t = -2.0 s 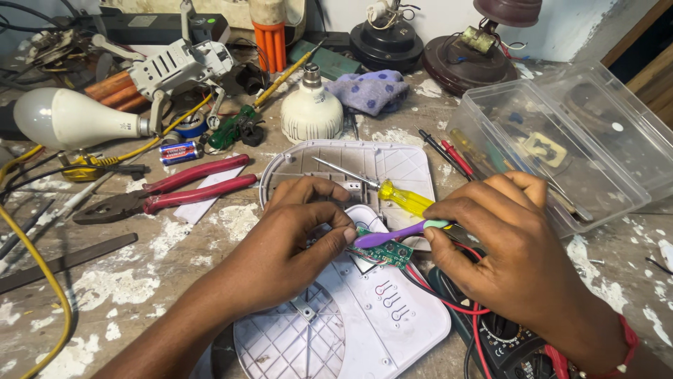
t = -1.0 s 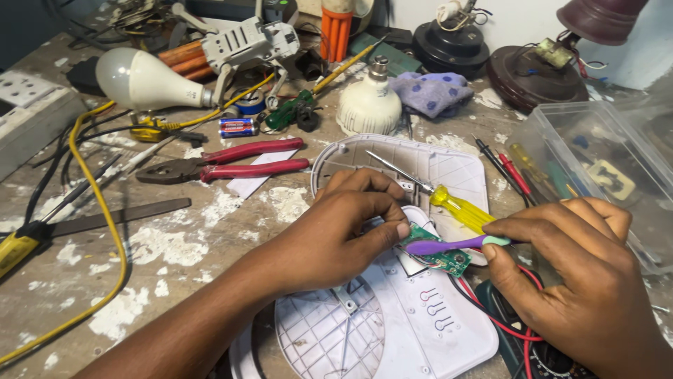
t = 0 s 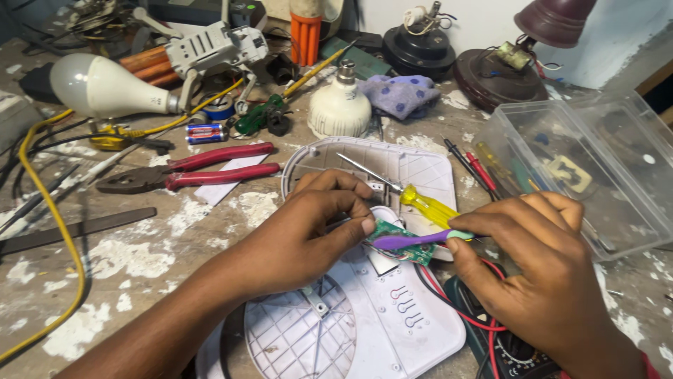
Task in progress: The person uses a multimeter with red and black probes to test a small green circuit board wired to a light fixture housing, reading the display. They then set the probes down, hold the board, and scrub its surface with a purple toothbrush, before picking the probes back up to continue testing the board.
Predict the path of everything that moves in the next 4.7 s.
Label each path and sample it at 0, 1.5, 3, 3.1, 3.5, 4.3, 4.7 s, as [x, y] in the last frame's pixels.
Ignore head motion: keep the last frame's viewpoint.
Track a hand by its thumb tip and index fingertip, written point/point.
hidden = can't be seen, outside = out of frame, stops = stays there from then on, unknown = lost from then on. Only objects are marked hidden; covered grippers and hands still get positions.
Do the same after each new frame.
purple toothbrush: [440, 237] [451, 247] stops
right hand: [451, 249]/[462, 231] [467, 260]/[476, 242] stops

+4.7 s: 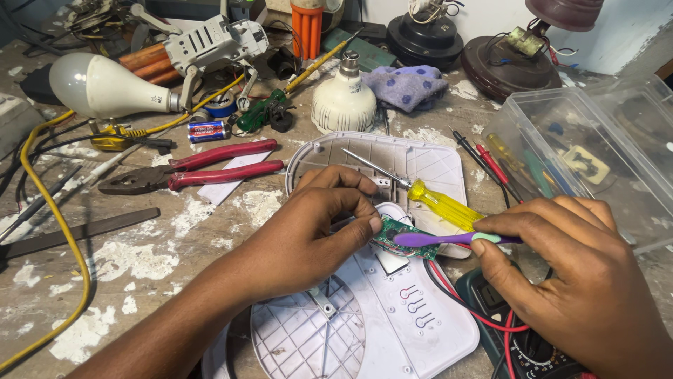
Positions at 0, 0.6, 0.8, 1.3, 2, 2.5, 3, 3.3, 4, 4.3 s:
purple toothbrush: [461, 239] [491, 231] [481, 236] [472, 239] [471, 244] [475, 246] [476, 240] [467, 247] [448, 244] [451, 242]
right hand: [481, 256]/[489, 233] [501, 242]/[513, 218] [495, 250]/[507, 226] [490, 255]/[500, 233] [489, 260]/[498, 237] [492, 259]/[501, 239] [492, 252]/[502, 234] [484, 261]/[495, 238] [464, 262]/[472, 242] [467, 261]/[475, 240]

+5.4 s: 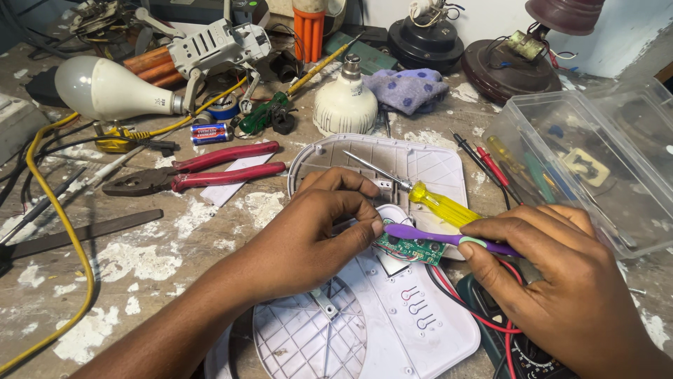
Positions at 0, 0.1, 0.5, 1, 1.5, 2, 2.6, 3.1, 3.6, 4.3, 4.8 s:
purple toothbrush: [453, 239] [461, 235] [455, 241] [463, 241] [475, 238] [478, 257] [477, 258] [474, 253] [476, 252] [485, 251] [483, 259]
right hand: [468, 257]/[476, 236] [475, 251]/[482, 231] [468, 258]/[475, 238] [472, 256]/[482, 235] [483, 253]/[493, 233] [485, 269]/[490, 251] [483, 270]/[491, 254] [481, 268]/[489, 250] [481, 265]/[489, 247] [492, 267]/[498, 247] [489, 272]/[492, 253]

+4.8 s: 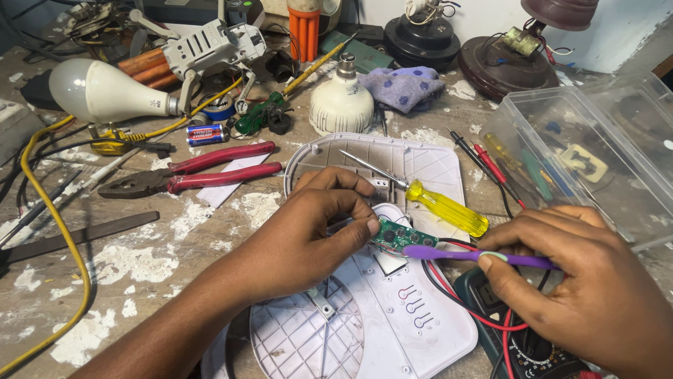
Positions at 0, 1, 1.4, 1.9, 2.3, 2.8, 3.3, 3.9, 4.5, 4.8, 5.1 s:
purple toothbrush: [480, 257] [500, 248] [501, 251] [495, 259] [493, 265] [505, 255] [506, 261] [504, 251] [493, 246] [485, 249] [471, 256]
right hand: [486, 269]/[489, 251] [500, 258]/[502, 239] [502, 260]/[502, 245] [501, 269]/[500, 252] [497, 277]/[497, 259] [507, 262]/[505, 247] [511, 270]/[511, 256] [505, 257]/[502, 242] [495, 256]/[498, 238] [488, 262]/[491, 246] [478, 273]/[482, 254]

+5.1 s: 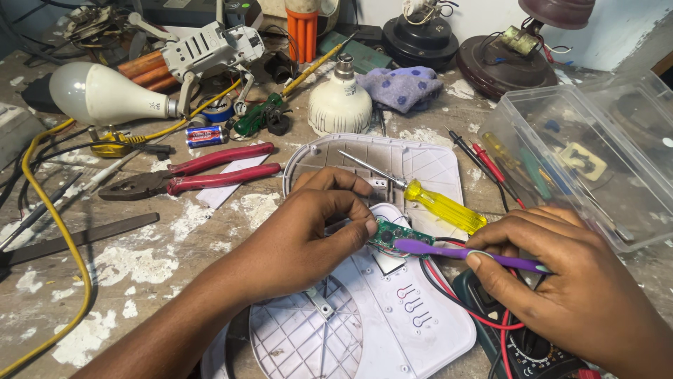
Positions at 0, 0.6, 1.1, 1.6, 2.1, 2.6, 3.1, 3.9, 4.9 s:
purple toothbrush: [469, 255] [478, 254] [470, 259] [475, 260] [489, 228] [442, 232] [438, 244] [482, 229] [469, 258]
small green circuit board: [401, 238] [400, 239] [400, 238] [403, 239] [402, 240] [390, 242] [382, 237] [392, 237] [395, 236]
left hand: [370, 233]/[362, 239] [370, 233]/[362, 240] [368, 234]/[363, 239] [370, 234]/[365, 239] [368, 234]/[360, 240] [353, 231]/[352, 241] [346, 227]/[348, 237] [356, 228]/[355, 234] [365, 231]/[351, 245]
right hand: [476, 271]/[480, 252] [481, 268]/[486, 247] [478, 277]/[481, 257] [480, 275]/[481, 254] [501, 240]/[495, 222] [468, 251]/[461, 238] [454, 259]/[452, 253] [495, 236]/[483, 225] [476, 270]/[479, 253]

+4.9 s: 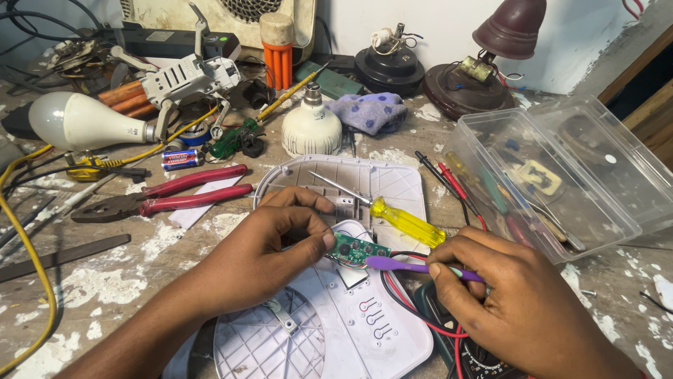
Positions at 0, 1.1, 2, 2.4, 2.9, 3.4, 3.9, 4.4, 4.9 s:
purple toothbrush: [431, 270] [453, 256] [429, 238] [418, 252] [431, 327] [435, 328] [441, 267] [434, 251] [407, 259]
small green circuit board: [357, 251] [358, 252] [363, 253] [369, 258] [372, 268] [374, 262] [372, 265] [373, 263] [368, 270]
left hand: [329, 246]/[317, 260] [326, 245]/[314, 260] [330, 247]/[325, 249] [334, 254]/[332, 249] [344, 279]/[341, 264] [341, 288]/[334, 260] [334, 272]/[332, 259] [336, 268]/[333, 255] [335, 274]/[333, 262]
right hand: [437, 281]/[441, 265] [455, 261]/[456, 253] [413, 263]/[419, 247] [404, 269]/[405, 258] [408, 287]/[410, 265] [409, 279]/[414, 258] [418, 286]/[428, 242] [413, 274]/[418, 256] [412, 273]/[403, 259]

